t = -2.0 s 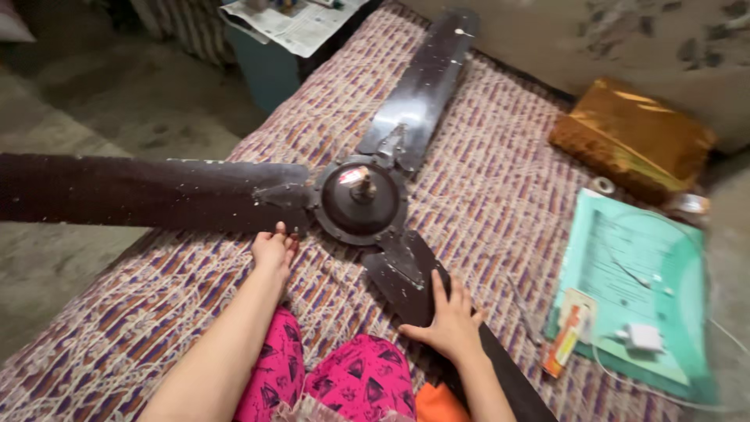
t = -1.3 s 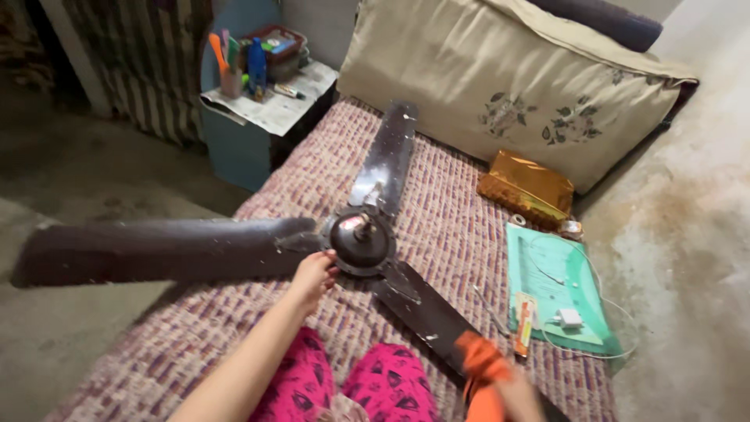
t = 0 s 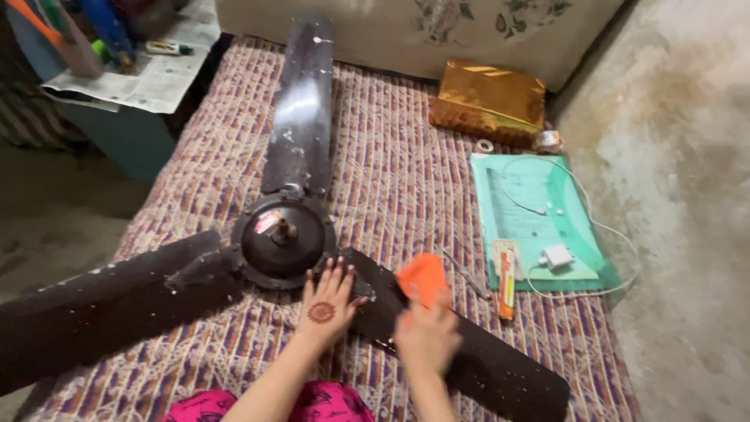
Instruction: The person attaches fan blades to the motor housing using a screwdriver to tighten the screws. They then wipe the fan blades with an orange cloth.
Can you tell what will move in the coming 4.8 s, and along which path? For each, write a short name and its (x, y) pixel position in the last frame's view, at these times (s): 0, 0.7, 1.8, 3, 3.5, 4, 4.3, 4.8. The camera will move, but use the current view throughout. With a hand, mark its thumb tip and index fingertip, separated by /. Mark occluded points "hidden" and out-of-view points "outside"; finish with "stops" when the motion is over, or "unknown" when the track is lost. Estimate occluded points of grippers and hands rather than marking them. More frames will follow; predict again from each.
orange cloth: (423, 281) (388, 263) (558, 343) (285, 269) (85, 287) (82, 295) (165, 277) (93, 240)
slim orange and white box: (506, 284) (360, 238) (430, 243) stops
thin metal screwdriver: (466, 275) (426, 235) (425, 244) (425, 244) (425, 244) (425, 244) hidden hidden
left hand: (362, 299)/(348, 267) (350, 301)/(349, 266) (404, 231)/(419, 205) (310, 277)/(285, 236) (123, 338)/(92, 311) (122, 336)/(107, 319) (182, 330)/(165, 295) (135, 273)/(111, 248)
right hand: (407, 316)/(416, 290) (366, 298)/(377, 265) (525, 369)/(545, 342) (332, 273)/(317, 249) (236, 256)/(248, 225) (248, 261)/(265, 235) (256, 263)/(267, 233) (293, 242)/(298, 217)

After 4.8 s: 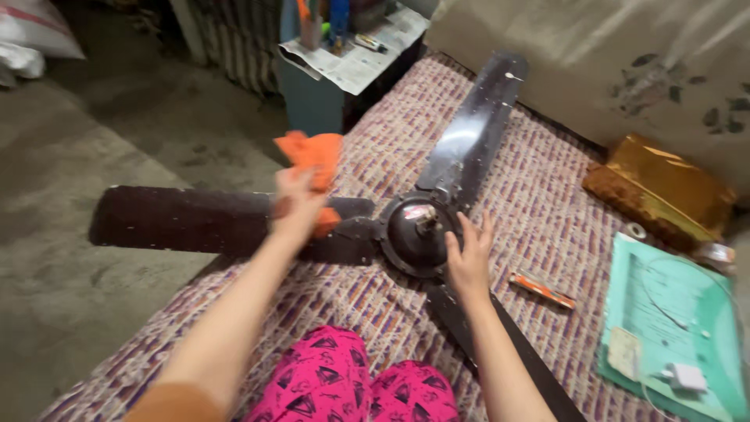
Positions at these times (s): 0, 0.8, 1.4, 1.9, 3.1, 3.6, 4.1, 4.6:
orange cloth: (313, 166) (486, 211) (602, 93) (552, 162) (608, 374) (625, 400) stops
left hand: (321, 202)/(313, 176) (426, 216)/(438, 196) (474, 277)/(482, 222) (482, 219)/(486, 190) (385, 222)/(387, 192) (347, 252)/(376, 219) (349, 256)/(376, 223) (433, 213)/(437, 175)
right hand: (449, 233)/(460, 214) (480, 222)/(488, 186) (596, 141)/(578, 97) (530, 195)/(507, 162) (596, 351)/(622, 357) (492, 366)/(522, 328) (485, 365)/(519, 331) (485, 232)/(522, 210)

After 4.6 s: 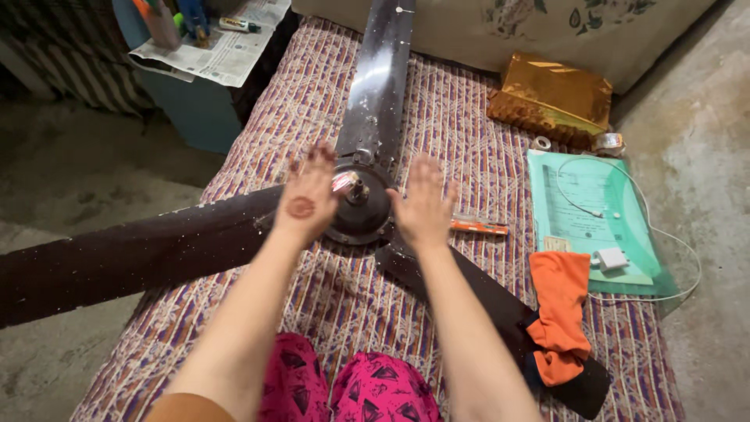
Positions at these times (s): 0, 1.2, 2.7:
left hand: (338, 192)/(327, 152) (320, 206)/(309, 174) (340, 212)/(310, 184)
right hand: (393, 193)/(420, 161) (399, 226)/(424, 208) (391, 210)/(422, 192)

